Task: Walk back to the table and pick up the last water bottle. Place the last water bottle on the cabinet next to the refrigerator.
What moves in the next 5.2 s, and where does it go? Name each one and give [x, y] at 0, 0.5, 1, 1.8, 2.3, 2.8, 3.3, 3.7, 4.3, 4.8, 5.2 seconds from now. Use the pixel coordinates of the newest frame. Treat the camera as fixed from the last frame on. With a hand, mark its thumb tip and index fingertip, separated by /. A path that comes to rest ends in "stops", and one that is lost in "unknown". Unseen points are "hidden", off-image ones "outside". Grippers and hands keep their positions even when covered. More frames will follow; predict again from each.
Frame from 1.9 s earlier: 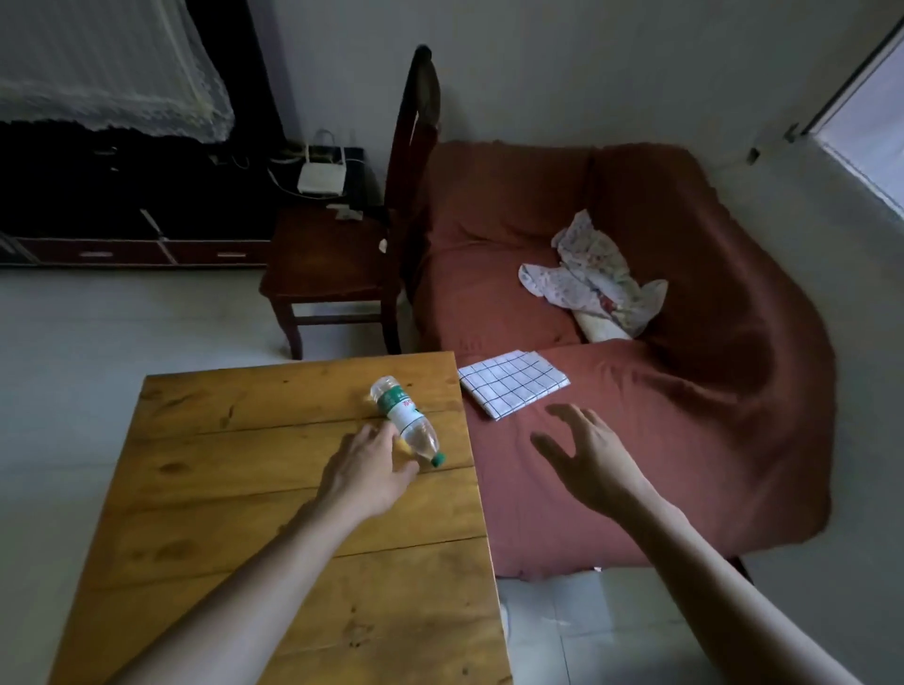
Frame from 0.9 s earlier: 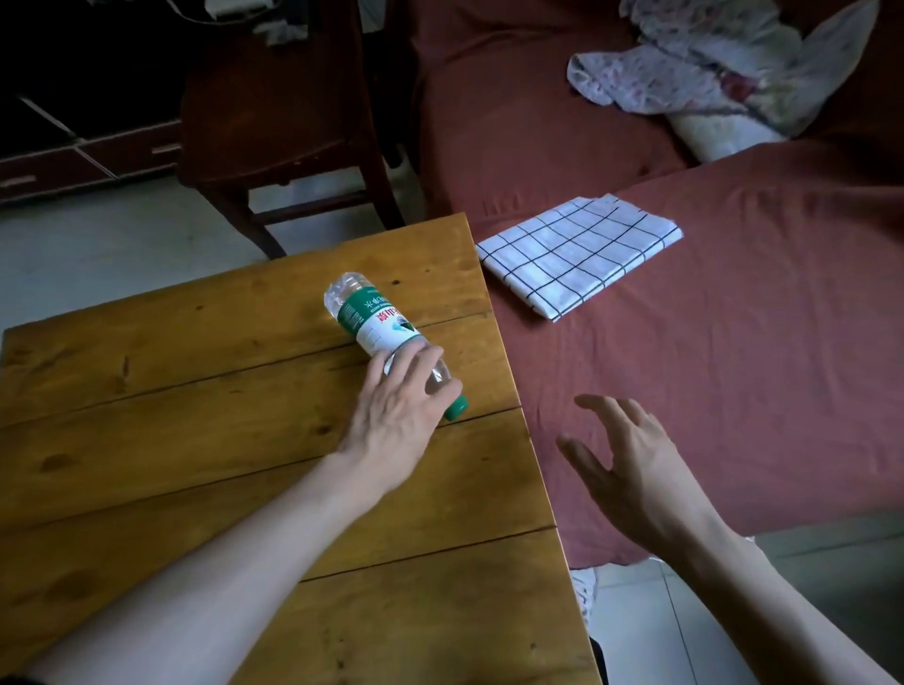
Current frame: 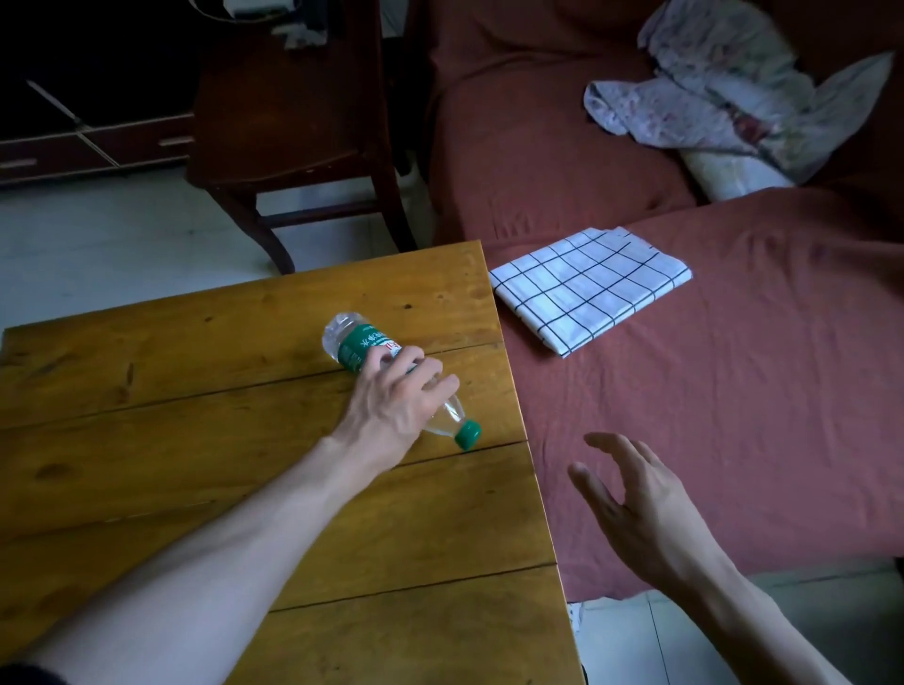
clear water bottle with green cap and green label: [397, 376] [323, 348] [290, 377] [299, 371] [247, 370] hidden hidden hidden hidden hidden hidden
left hand: [405, 419]/[440, 381] [357, 363]/[313, 312] [322, 398]/[269, 351] [327, 390]/[277, 356] [278, 394]/[222, 360] unknown
right hand: [574, 467]/[584, 435] [548, 431]/[560, 395] [476, 441]/[494, 402] [394, 419]/[422, 382] [406, 420]/[436, 386] unknown

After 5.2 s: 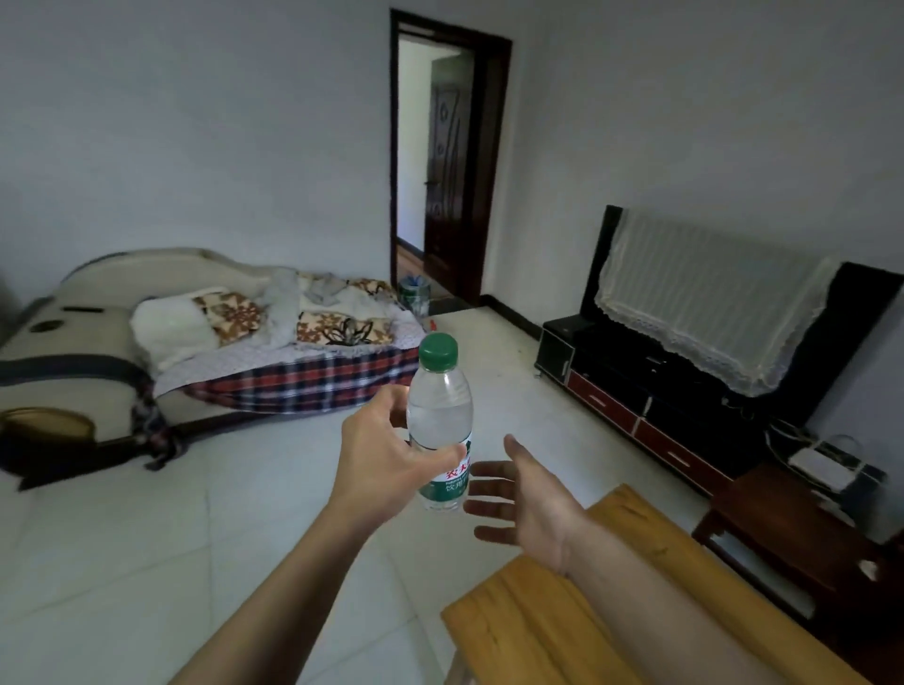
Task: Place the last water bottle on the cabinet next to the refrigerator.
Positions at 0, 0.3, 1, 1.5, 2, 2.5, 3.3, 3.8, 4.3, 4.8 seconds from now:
clear water bottle with green cap and green label: [441, 424] [307, 419] [143, 468] outside outside outside outside outside outside outside
left hand: [462, 452]/[430, 401] [333, 440]/[298, 394] [188, 470]/[113, 459] outside outside outside outside outside outside outside
right hand: [508, 438]/[471, 476] [381, 423]/[350, 465] [218, 445]/[193, 503] [62, 541]/[22, 631] [29, 483]/outside outside outside outside outside outside

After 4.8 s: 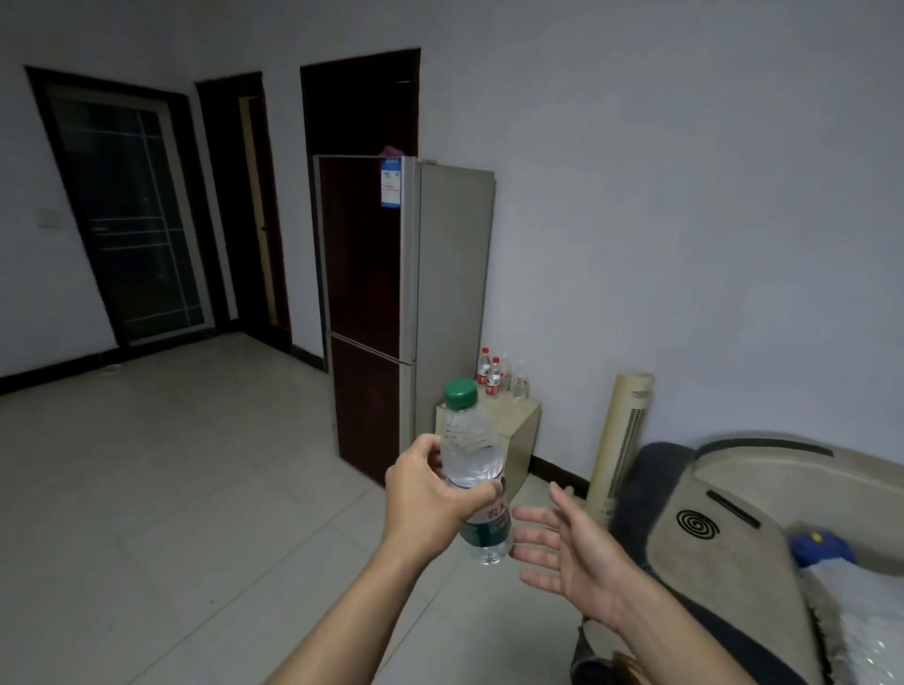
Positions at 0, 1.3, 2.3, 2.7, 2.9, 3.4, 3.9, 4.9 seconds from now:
clear water bottle with green cap and green label: [475, 473] [487, 309] [501, 308] [507, 306] [502, 309] [491, 329] [485, 357] [488, 384]
left hand: [498, 490]/[466, 450] [494, 316]/[485, 304] [506, 313]/[499, 305] [512, 309]/[505, 306] [508, 312]/[502, 309] [495, 335]/[492, 326] [492, 363]/[486, 354] [493, 390]/[488, 381]
right hand: [546, 488]/[512, 518] [512, 324]/[501, 340] [518, 316]/[508, 329] [519, 314]/[512, 329] [518, 318]/[513, 328] [510, 339]/[517, 340] [510, 367]/[516, 368] [508, 380]/[514, 384]

